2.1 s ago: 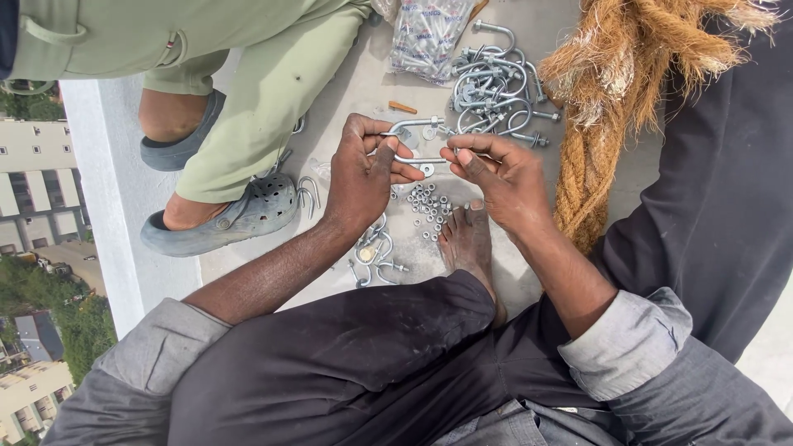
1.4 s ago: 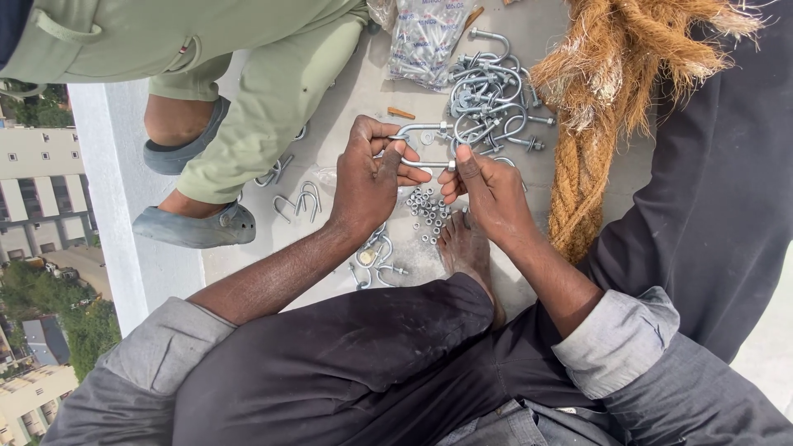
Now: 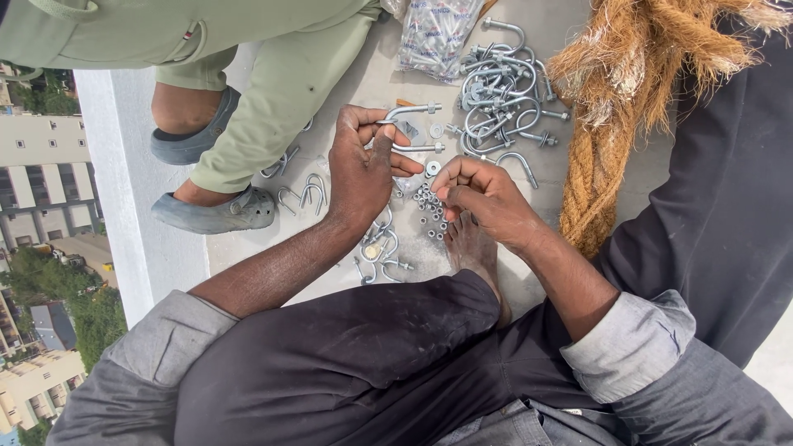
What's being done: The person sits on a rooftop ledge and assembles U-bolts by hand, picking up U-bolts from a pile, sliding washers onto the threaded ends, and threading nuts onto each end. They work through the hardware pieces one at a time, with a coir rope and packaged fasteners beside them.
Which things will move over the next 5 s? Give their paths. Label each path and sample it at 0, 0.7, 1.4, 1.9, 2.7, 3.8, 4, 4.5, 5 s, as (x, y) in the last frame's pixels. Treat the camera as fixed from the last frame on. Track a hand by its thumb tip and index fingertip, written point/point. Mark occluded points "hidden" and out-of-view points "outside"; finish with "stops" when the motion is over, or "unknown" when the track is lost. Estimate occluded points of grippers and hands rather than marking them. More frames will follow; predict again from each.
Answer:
steel U-bolt with nuts: (405, 128) (409, 127) (437, 166) (463, 179) hidden hidden hidden hidden hidden
steel U-bolt: (312, 195) (312, 195) (312, 195) (316, 204) (319, 210) (418, 187) (421, 187) (426, 206) (357, 226)
small steel hex nut: (439, 147) (440, 148) (457, 188) hidden hidden hidden hidden hidden hidden
left hand: (392, 130)/(387, 119) (393, 128)/(387, 116) (421, 155)/(418, 150) (399, 188)/(394, 170) (322, 217)/(314, 204) (408, 155)/(428, 175) (420, 165)/(438, 171) (422, 183)/(440, 190) (365, 191)/(384, 199)
right hand: (441, 189)/(441, 163) (453, 178)/(437, 167) (462, 161)/(474, 212) (465, 152)/(466, 165) (430, 214)/(432, 186) (439, 193)/(446, 181) (440, 194)/(445, 182) (423, 183)/(431, 159) (414, 164)/(421, 171)

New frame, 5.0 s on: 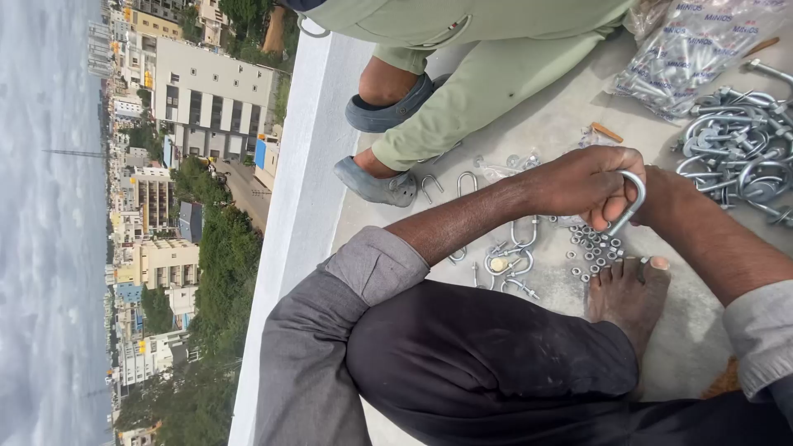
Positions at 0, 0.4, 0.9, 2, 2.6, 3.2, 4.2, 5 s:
steel U-bolt: (623, 198) (525, 175) (506, 162) (506, 167) (502, 166) (501, 168) (501, 177) (508, 169)
flat steel washer: hidden hidden hidden (571, 173) (554, 171) (537, 178) (518, 185) (532, 194)
left hand: (616, 177)/(629, 195) (518, 162)/(536, 169) (510, 157)/(539, 133) (517, 163)/(517, 138) (513, 174)/(517, 137) (528, 175)/(522, 168) (516, 179)/(514, 180) (498, 145)/(509, 150)
right hand: (623, 189)/(628, 199) (515, 194)/(509, 187) (546, 187)/(541, 159) (549, 180)/(553, 173) (561, 164)/(570, 161) (545, 170)/(550, 165) (530, 177)/(523, 165) (536, 192)/(535, 182)

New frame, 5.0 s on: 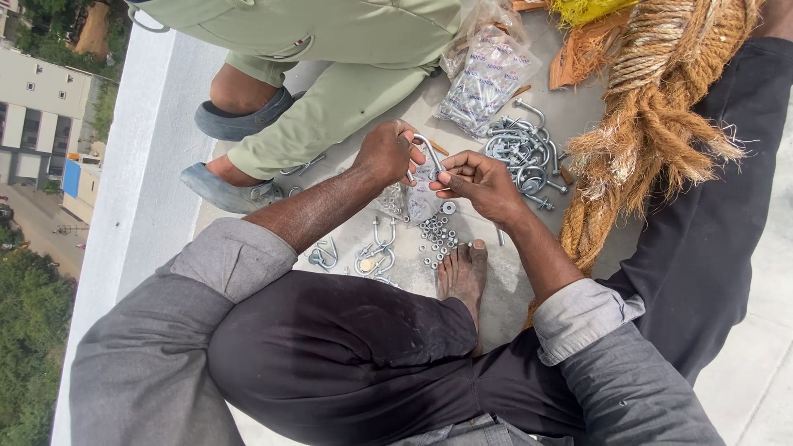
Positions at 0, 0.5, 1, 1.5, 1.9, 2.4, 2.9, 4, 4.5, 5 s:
steel U-bolt: (423, 154) (424, 158) (433, 160) (432, 191) (435, 203) (443, 176) (461, 156) (483, 145) (464, 130) (463, 132)
small steel hex nut: hidden hidden hidden hidden hidden (479, 166) (502, 147) (518, 146) (498, 129) (496, 134)
left hand: (410, 132)/(416, 139) (415, 137)/(421, 151) (429, 152)/(440, 163) (440, 175)/(454, 179) (447, 185)/(435, 201) (433, 175)/(437, 184) (444, 144)/(445, 158) (470, 131)/(463, 141) (450, 116)/(444, 125) (449, 119)/(442, 128)
right hand: (445, 176)/(441, 168) (450, 178)/(450, 168) (455, 174)/(453, 157) (438, 195)/(438, 164) (457, 245)/(466, 229) (479, 176)/(480, 166) (498, 153)/(507, 143) (530, 130)/(511, 173) (491, 145)/(503, 123) (521, 132)/(501, 131)

